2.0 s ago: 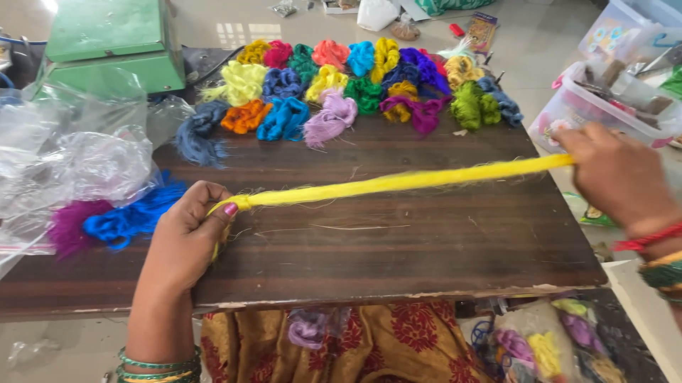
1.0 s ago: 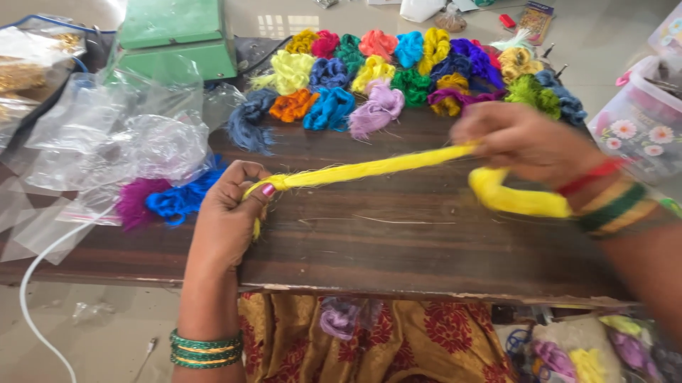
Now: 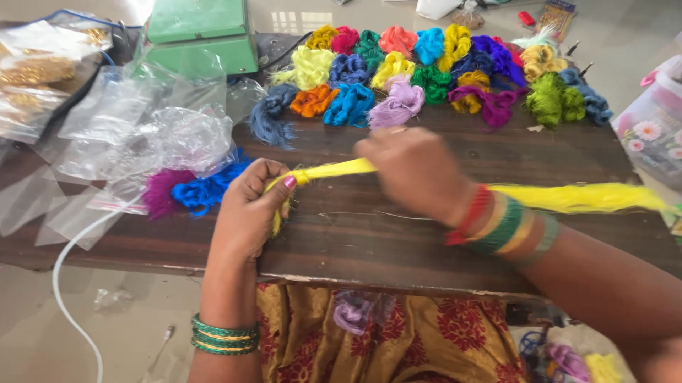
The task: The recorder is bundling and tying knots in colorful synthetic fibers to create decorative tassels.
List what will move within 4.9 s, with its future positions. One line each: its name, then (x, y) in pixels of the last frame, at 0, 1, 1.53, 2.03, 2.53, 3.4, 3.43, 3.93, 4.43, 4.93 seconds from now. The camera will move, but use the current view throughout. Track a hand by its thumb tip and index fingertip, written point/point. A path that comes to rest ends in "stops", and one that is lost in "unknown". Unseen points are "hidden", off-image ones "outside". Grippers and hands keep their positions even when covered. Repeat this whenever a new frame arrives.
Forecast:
long knotted yellow fiber bundle: (501, 194) (434, 205) (456, 166) (471, 210) (467, 214) (470, 197) (470, 199) (465, 206) (460, 202) (468, 207)
left hand: (294, 180)/(292, 179) (294, 182)/(291, 177) (278, 174)/(274, 171) (291, 183)/(290, 179) (292, 184)/(290, 180) (285, 181)/(286, 178) (284, 181)/(285, 178) (291, 181)/(291, 176) (290, 176)/(289, 173) (289, 183)/(289, 177)
right hand: (379, 160)/(368, 153) (349, 180)/(333, 150) (555, 171)/(560, 164) unknown

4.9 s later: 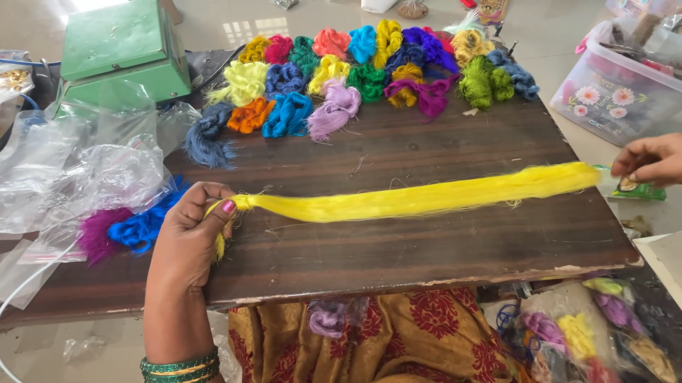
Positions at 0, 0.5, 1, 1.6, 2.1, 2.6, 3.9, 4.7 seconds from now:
long knotted yellow fiber bundle: (416, 199) (371, 202) (411, 190) (418, 201) (367, 148) (425, 200) (414, 204) (410, 197)
left hand: (233, 203)/(232, 197) (241, 199)/(241, 195) (243, 206)/(243, 203) (259, 196)/(260, 188) (144, 184)/(143, 177) (252, 214)/(254, 209) (244, 207)/(245, 205) (245, 208)/(247, 206)
right hand: (623, 172)/(614, 162) (278, 189)/(266, 177) (523, 168)/(512, 154) (409, 172)/(376, 127) (454, 148)/(437, 138) (569, 157)/(549, 147) unknown

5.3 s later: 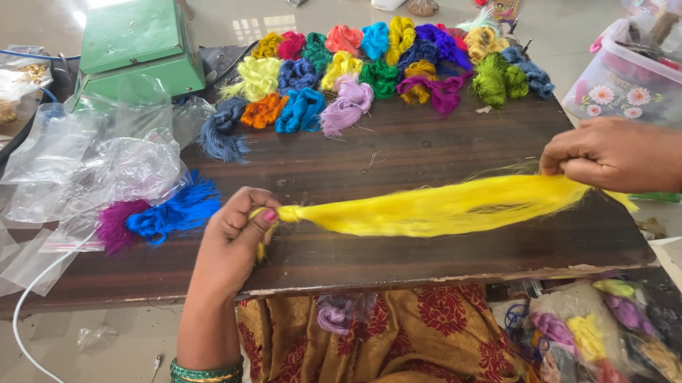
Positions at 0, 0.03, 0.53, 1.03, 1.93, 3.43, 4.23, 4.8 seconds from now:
long knotted yellow fiber bundle: (448, 207) (447, 207) (456, 198) (424, 172) (426, 161) (440, 197) (449, 185) (432, 194)
left hand: (274, 211)/(277, 208) (277, 213)/(280, 210) (307, 207)/(309, 207) (252, 102)/(256, 103) (238, 159)/(241, 160) (275, 201)/(274, 203) (264, 200)/(263, 203) (264, 196)/(265, 198)
right hand: (566, 171)/(548, 173) (570, 168)/(553, 169) (582, 177)/(573, 127) (663, 190)/outside (569, 169)/(542, 177) (515, 151)/(495, 131) (652, 169)/(657, 161) (315, 214)/(296, 157)

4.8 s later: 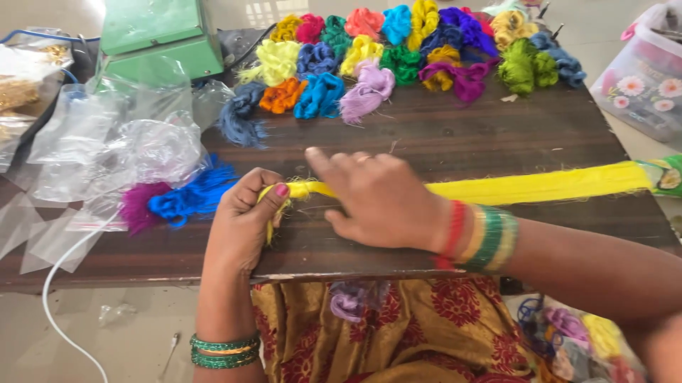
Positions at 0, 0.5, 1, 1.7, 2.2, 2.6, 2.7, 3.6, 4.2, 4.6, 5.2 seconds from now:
long knotted yellow fiber bundle: (464, 191) (464, 177) (468, 193) (464, 188) (462, 198) (409, 203) (422, 197) (449, 195) (444, 176) (461, 195) (423, 200)
left hand: (285, 188)/(286, 190) (285, 188)/(284, 191) (288, 189)/(286, 190) (278, 190)/(278, 189) (275, 185)/(274, 184) (277, 180)/(277, 182) (275, 179)/(274, 180) (280, 185)/(279, 187) (287, 188)/(287, 191) (282, 187)/(278, 191) (283, 184)/(281, 183)
right hand: (339, 209)/(321, 149) (637, 150)/(618, 118) (590, 128)/(578, 95) (569, 155)/(556, 138) (623, 129)/(621, 103) (330, 194)/(298, 156) (357, 184)/(329, 153) (490, 132)/(472, 100) (517, 177)/(483, 154) (644, 176)/(615, 156) (339, 185)/(323, 158)

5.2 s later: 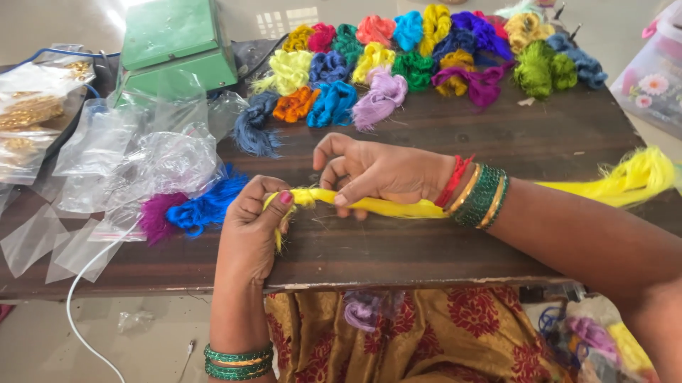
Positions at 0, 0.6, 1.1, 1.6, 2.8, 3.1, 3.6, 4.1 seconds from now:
long knotted yellow fiber bundle: (432, 209) (492, 212) (486, 202) (481, 198) (489, 209) (444, 217) (489, 211) (474, 215)
left hand: (291, 193)/(289, 193) (307, 206)/(307, 210) (316, 209)/(311, 212) (298, 202)/(298, 205) (307, 200)/(306, 203) (310, 198)/(311, 201) (291, 202)/(291, 202) (302, 201)/(302, 201)
right hand: (346, 195)/(330, 168) outside/(679, 193) (675, 172)/(670, 170) (553, 149)/(539, 104) (583, 140)/(560, 129) (356, 197)/(329, 176) outside (441, 181)/(425, 150)

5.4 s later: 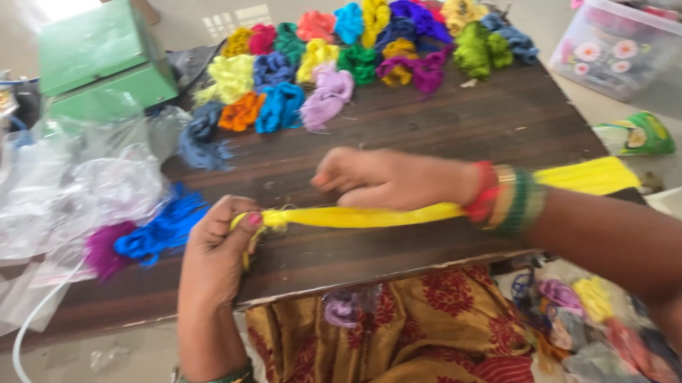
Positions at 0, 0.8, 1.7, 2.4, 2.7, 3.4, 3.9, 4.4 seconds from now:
long knotted yellow fiber bundle: (437, 212) (413, 200) (422, 155) (420, 205) (443, 192) (429, 199) (371, 216) (429, 184)
left hand: (259, 216)/(260, 216) (238, 219)/(234, 219) (240, 215)/(239, 217) (240, 214)/(240, 214) (244, 211)/(244, 214) (242, 212)/(241, 211) (248, 216)/(248, 219) (241, 222)/(240, 225)
right hand: (347, 200)/(322, 182) outside (510, 128)/(479, 133) (405, 174)/(391, 128) (294, 204)/(279, 194) (655, 150)/(630, 119) (273, 211)/(255, 192) (624, 144)/(622, 129)

